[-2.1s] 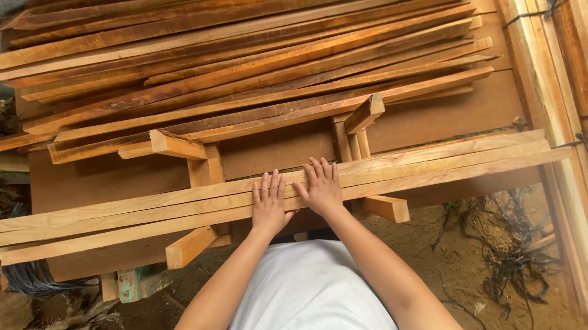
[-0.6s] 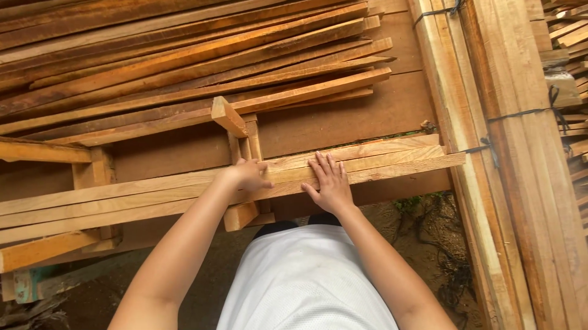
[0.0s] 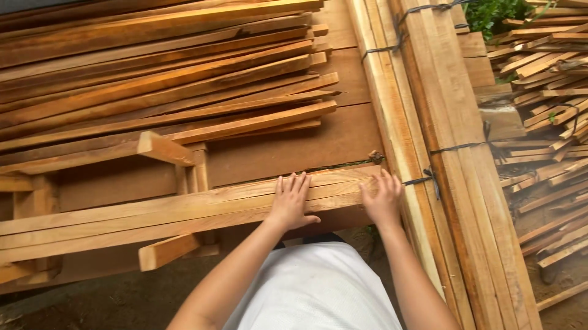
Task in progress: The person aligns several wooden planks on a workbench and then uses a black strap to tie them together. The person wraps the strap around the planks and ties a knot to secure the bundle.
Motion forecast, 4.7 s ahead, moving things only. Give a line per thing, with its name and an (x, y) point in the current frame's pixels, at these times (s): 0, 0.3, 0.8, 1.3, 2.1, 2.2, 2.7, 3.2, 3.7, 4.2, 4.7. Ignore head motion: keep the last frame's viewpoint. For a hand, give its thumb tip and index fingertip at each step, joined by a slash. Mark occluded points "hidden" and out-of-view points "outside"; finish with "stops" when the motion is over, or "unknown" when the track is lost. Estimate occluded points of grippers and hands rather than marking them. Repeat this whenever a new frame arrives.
bundle of wooden planks: (198, 211) (214, 206) (221, 201) (218, 201) (213, 205) (213, 204) (222, 199) (209, 206) (194, 208) (193, 205) (199, 200)
left hand: (317, 222)/(308, 177) (325, 214)/(317, 170) (341, 209)/(339, 166) (339, 209)/(336, 167) (307, 220)/(297, 173) (323, 217)/(314, 170) (348, 209)/(347, 166) (330, 213)/(334, 171) (318, 216)/(316, 171) (315, 217)/(316, 172) (305, 180)/(295, 166)
right hand: (361, 185)/(372, 176) (389, 182)/(394, 177) (387, 176)/(390, 171) (381, 177)/(387, 172) (381, 178)/(386, 172) (401, 178)/(409, 174) (388, 172)/(399, 176) (346, 185)/(357, 183) (347, 182)/(342, 182) (342, 189)/(335, 183) (354, 168)/(325, 185)

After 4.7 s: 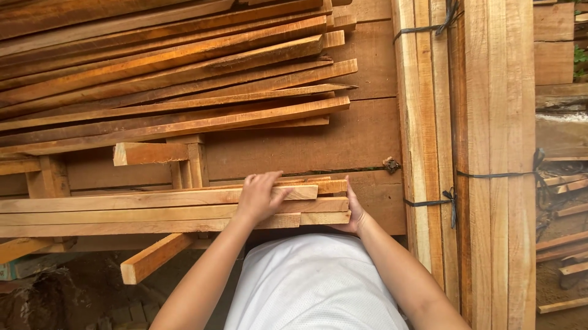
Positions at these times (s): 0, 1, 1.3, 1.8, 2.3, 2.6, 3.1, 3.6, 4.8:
bundle of wooden planks: (175, 210) (170, 212) (172, 213) (171, 216) (172, 216) (184, 214) (193, 215) (185, 216) (179, 217)
left hand: (289, 190)/(282, 172) (283, 186)/(266, 185) (281, 187)/(264, 187) (276, 188)/(263, 192) (282, 183)/(273, 190) (304, 180)/(292, 189) (308, 201)/(302, 176) (302, 215)/(292, 184) (292, 227)/(287, 184)
right hand: (349, 176)/(317, 190) (333, 206)/(314, 195) (337, 217)/(322, 202) (352, 220)/(335, 203) (356, 215)/(333, 196) (378, 214)/(356, 194) (382, 176)/(378, 174) (362, 176)/(361, 177) (357, 177)/(363, 174)

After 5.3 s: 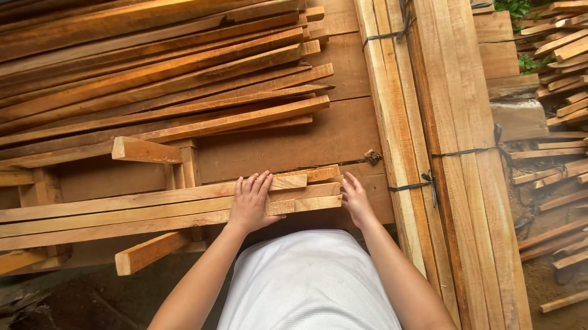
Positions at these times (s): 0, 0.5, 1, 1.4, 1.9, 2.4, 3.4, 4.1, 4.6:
right hand: (343, 179)/(346, 174) (342, 176)/(338, 170) (345, 175)/(335, 174) (337, 189)/(324, 194) (342, 191)/(332, 194) (354, 196)/(353, 194) (347, 162)/(338, 163) (338, 163)/(335, 170) (344, 156)/(339, 161)

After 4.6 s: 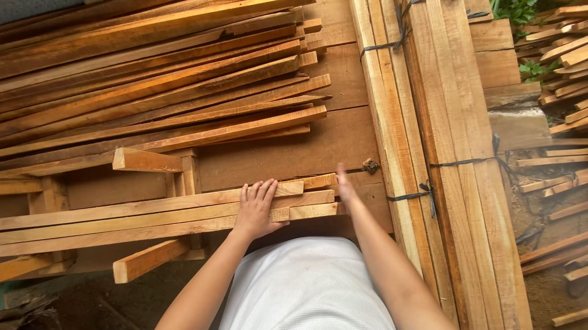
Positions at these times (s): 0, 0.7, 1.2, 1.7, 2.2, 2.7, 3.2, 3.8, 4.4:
left hand: (284, 225)/(276, 182) (283, 225)/(276, 182) (293, 218)/(278, 180) (295, 202)/(290, 182) (292, 196)/(288, 181) (296, 196)/(291, 182) (320, 193)/(314, 178) (320, 202)/(314, 189) (314, 218)/(312, 194)
right hand: (340, 166)/(337, 170) (319, 190)/(322, 174) (331, 189)/(328, 176) (336, 187)/(331, 175) (333, 170)/(324, 174) (336, 169)/(325, 175) (341, 166)/(323, 175) (341, 167)/(325, 167) (347, 175)/(339, 174)

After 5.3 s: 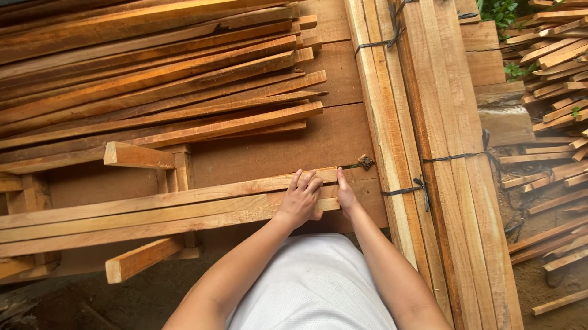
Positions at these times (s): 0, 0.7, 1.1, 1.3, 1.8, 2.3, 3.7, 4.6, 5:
left hand: (319, 212)/(318, 186) (284, 189)/(264, 170) (277, 190)/(264, 178) (275, 189)/(264, 178) (274, 190)/(262, 179) (273, 190)/(264, 179) (296, 218)/(290, 191) (273, 180)/(266, 163) (287, 198)/(285, 189)
right hand: (345, 170)/(334, 171) (341, 157)/(331, 159) (358, 159)/(334, 162) (349, 166)/(331, 167) (346, 160)/(331, 160) (343, 166)/(327, 163) (346, 164)/(328, 160) (331, 168)/(328, 164) (333, 166)/(329, 163)

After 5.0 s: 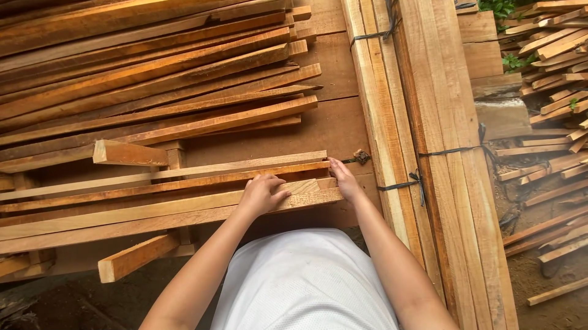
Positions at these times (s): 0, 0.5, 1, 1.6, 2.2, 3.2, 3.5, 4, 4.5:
bundle of wooden planks: (170, 207) (173, 209) (172, 205) (167, 205) (138, 211) (106, 222) (88, 225) (88, 224) (71, 228)
left hand: (286, 193)/(284, 184) (308, 190)/(305, 183) (302, 211)/(304, 195) (299, 209)/(294, 183) (229, 190)/(222, 175) (142, 217)/(134, 207) (112, 226)/(108, 206) (101, 241)/(95, 211) (89, 247)/(80, 216)
right hand: (333, 161)/(328, 158) (340, 158)/(328, 157) (335, 160)/(334, 159) (329, 161)/(336, 156) (222, 194)/(222, 183) (172, 214)/(178, 202) (151, 206)/(170, 193) (109, 243)/(103, 210) (107, 245)/(100, 213)

